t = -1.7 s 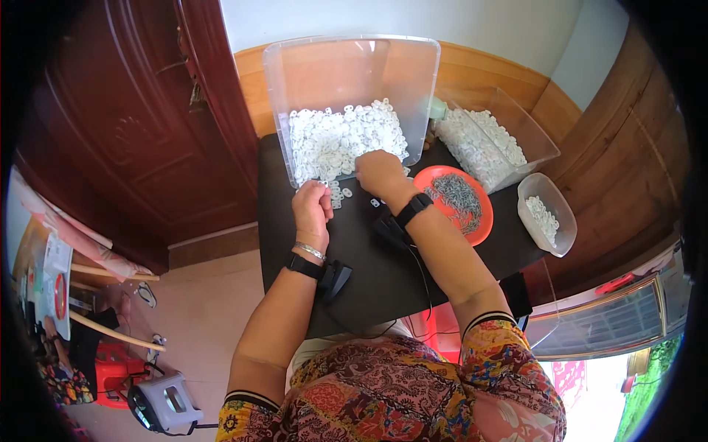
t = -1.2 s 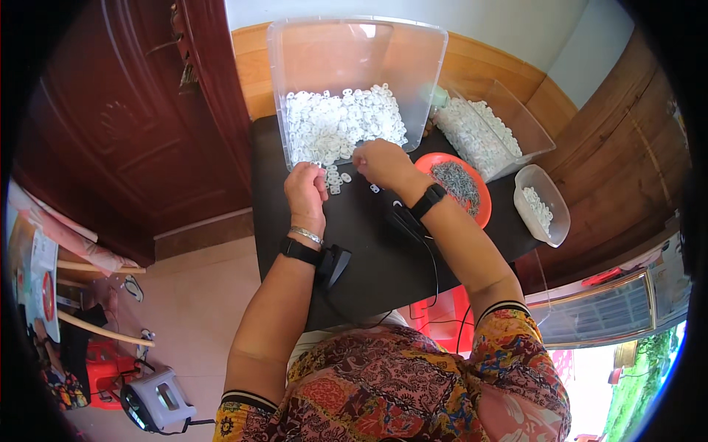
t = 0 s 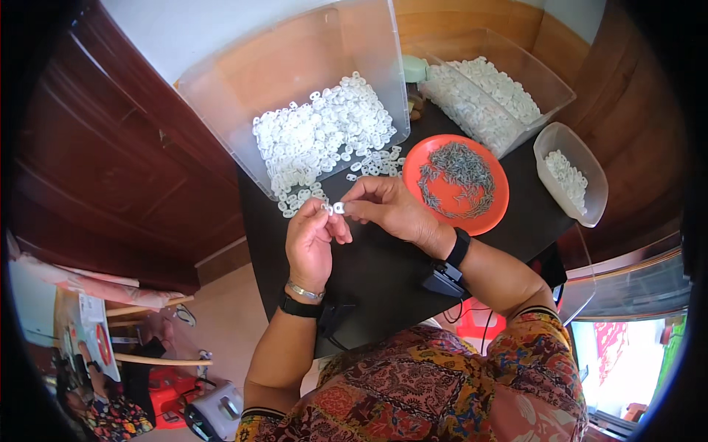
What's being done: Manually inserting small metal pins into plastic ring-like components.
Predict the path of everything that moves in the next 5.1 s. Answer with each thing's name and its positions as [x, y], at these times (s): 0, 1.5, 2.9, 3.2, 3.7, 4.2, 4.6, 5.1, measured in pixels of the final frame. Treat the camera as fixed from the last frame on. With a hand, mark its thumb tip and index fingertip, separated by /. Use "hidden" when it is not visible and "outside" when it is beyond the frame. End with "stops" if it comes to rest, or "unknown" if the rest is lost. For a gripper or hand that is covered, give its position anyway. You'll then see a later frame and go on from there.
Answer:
white oval plastic piece: [327, 208] [329, 209] [336, 215] [337, 215] [336, 215] [332, 211] [336, 217] [338, 219]
left hand: [319, 210]/[330, 221] [323, 210]/[331, 221] [335, 218]/[339, 228] [336, 217]/[339, 229] [336, 218]/[339, 229] [334, 218]/[341, 226] [323, 210]/[341, 218] [325, 211]/[340, 222]
right hand: [346, 211]/[345, 207] [352, 197]/[344, 191] [350, 203]/[342, 197] [349, 203]/[342, 197] [348, 205]/[342, 198] [344, 219]/[337, 209] [345, 232]/[336, 213] [344, 232]/[334, 211]

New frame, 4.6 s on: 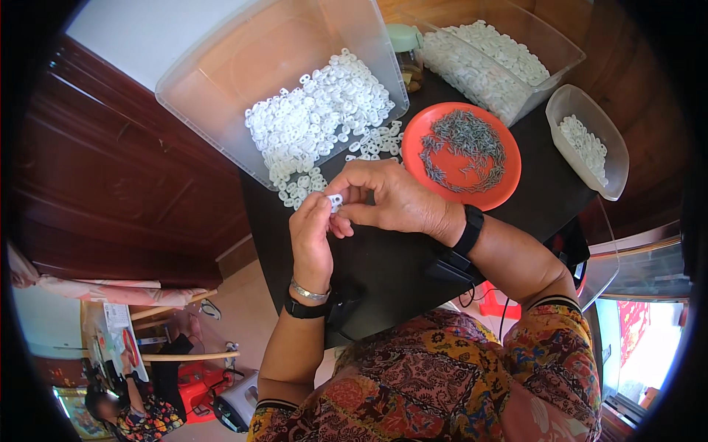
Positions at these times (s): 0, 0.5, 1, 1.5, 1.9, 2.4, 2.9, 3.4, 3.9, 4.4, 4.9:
white oval plastic piece: [333, 203] [335, 206] [339, 209] [329, 206] [334, 208] [338, 212] [333, 205] [336, 205] outside hidden hidden
white oval plastic piece: [336, 200] [338, 203] [341, 207] [332, 203] [337, 206] [340, 209] [336, 203] [338, 203] outside hidden hidden
left hand: [319, 197]/[340, 203] [320, 198]/[338, 208] [325, 204]/[339, 217] [313, 200]/[331, 210] [319, 202]/[334, 215] [322, 206]/[336, 223] [320, 204]/[336, 209] [321, 200]/[335, 210] [288, 183]/[303, 194] [286, 183]/[298, 190] [290, 180]/[301, 189]
right hand: [343, 218]/[331, 199] [342, 218]/[329, 198] [343, 223]/[333, 206] [337, 226]/[326, 199] [339, 225]/[328, 201] [340, 224]/[338, 210] [340, 223]/[330, 198] [339, 221]/[332, 203] [471, 1]/outside [358, 145]/[357, 139] [361, 145]/[362, 142]

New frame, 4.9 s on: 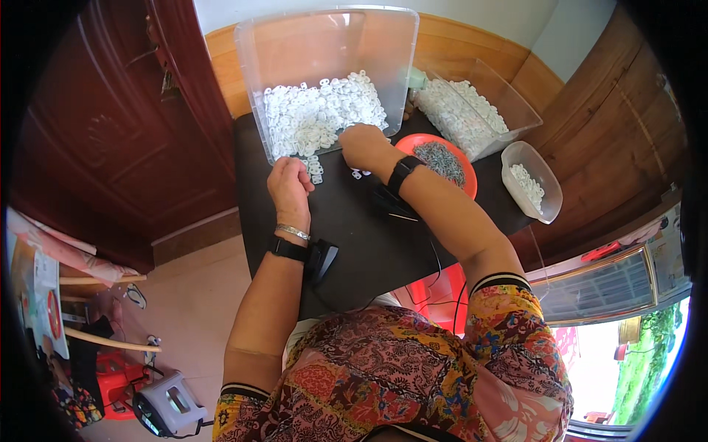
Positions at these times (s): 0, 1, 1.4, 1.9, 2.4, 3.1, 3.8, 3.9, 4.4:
left hand: [294, 158]/[302, 168] [336, 177]/[343, 183] [338, 179]/[341, 187] [342, 187]/[341, 197] [332, 174]/[333, 183] stops
right hand: [351, 151]/[351, 149] [351, 183]/[346, 174] [352, 189]/[348, 174] [357, 196]/[351, 185] [438, 175]/[437, 171] [430, 176]/[433, 173] [431, 184]/[433, 181] [433, 176]/[435, 172] [419, 147]/[416, 144]

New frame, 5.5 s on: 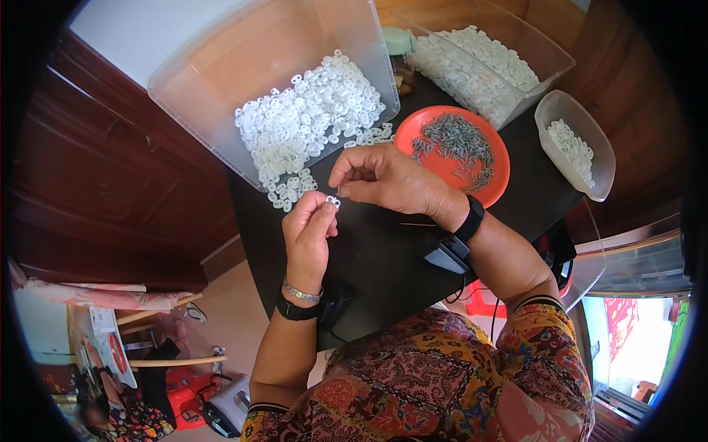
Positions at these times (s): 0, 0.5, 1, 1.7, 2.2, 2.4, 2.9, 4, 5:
white oval plastic piece: [333, 201] [337, 203] [337, 206] [333, 201] [336, 205] [336, 205] [310, 195] stops
white oval plastic piece: hidden hidden hidden hidden hidden hidden hidden [333, 187] [324, 200]
left hand: [328, 204]/[333, 211] [333, 205]/[336, 212] [335, 206]/[339, 215] [327, 202]/[332, 211] [337, 208]/[339, 218] [337, 207]/[341, 216] [311, 198]/[315, 207] [306, 200]/[318, 209] [302, 200]/[313, 207]
right hand: [343, 194]/[337, 188] [346, 200]/[341, 195] [345, 206]/[340, 202] [340, 195]/[341, 191] [344, 200]/[345, 196] [344, 200]/[345, 198] [352, 168]/[352, 164] [342, 189]/[335, 182] [332, 200]/[327, 195]

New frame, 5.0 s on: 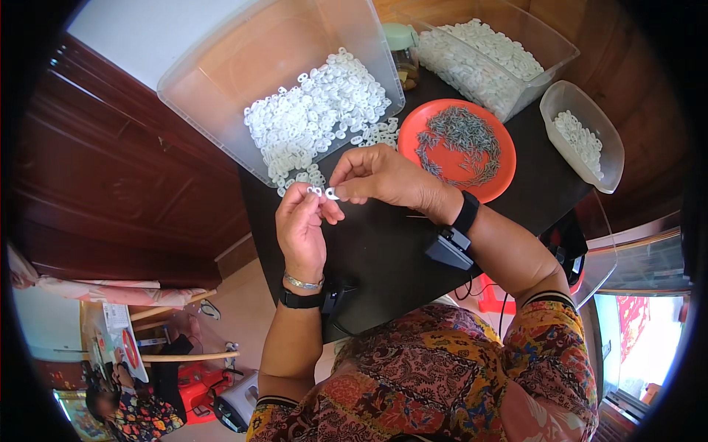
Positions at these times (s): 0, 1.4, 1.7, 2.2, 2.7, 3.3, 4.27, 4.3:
white oval plastic piece: [315, 191] [331, 196] [305, 186] [298, 181] hidden hidden [341, 246] [341, 256]
white oval plastic piece: [332, 193] [332, 178] [341, 167] hidden hidden hidden hidden hidden
left hand: [310, 193]/[321, 200] [329, 199]/[333, 207] [303, 190]/[310, 197] [296, 184]/[303, 191] [304, 178]/[309, 186] [305, 179]/[309, 187] [337, 249]/[342, 261] [338, 259]/[343, 268]
right hand: [340, 193]/[335, 188] [341, 178]/[334, 174] [349, 167]/[344, 164] [366, 180]/[365, 177] [356, 139]/[356, 137] [347, 156]/[348, 151] [388, 219]/[392, 211] [389, 229]/[391, 221]

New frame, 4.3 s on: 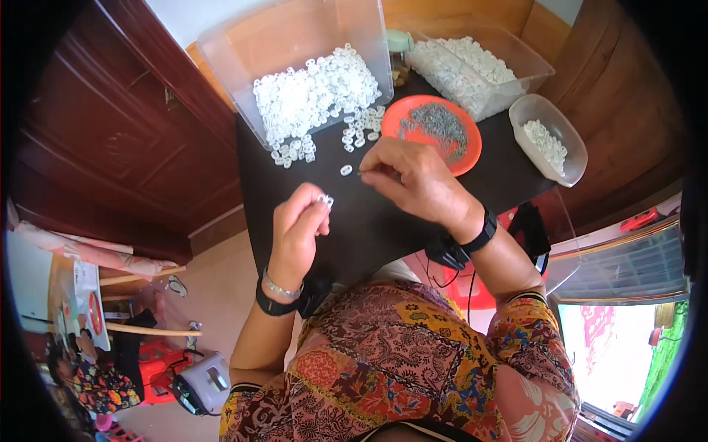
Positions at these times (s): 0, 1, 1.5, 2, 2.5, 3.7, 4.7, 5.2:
white oval plastic piece: [326, 200] [338, 253] [332, 260] [309, 255] [314, 249] [338, 252] stops
small metal pin: [361, 172] [338, 249] [323, 249] [311, 249] [316, 242] [339, 247] hidden hidden
white oval plastic piece: [346, 170] [346, 170] [346, 170] [350, 169] [337, 220] [342, 237] [339, 246] [340, 253]
left hand: [324, 201]/[326, 213] [334, 254]/[332, 261] [328, 263]/[325, 268] [306, 258]/[311, 264] [309, 250]/[316, 257] [334, 252]/[333, 262] [331, 245]/[342, 256] [325, 248]/[340, 259]
right hand: [371, 179]/[374, 171] [347, 246]/[349, 241] [340, 253]/[337, 247] [355, 168]/[351, 162] [344, 220]/[336, 213] [352, 236]/[344, 232] [347, 262]/[338, 239] [344, 264]/[337, 243]

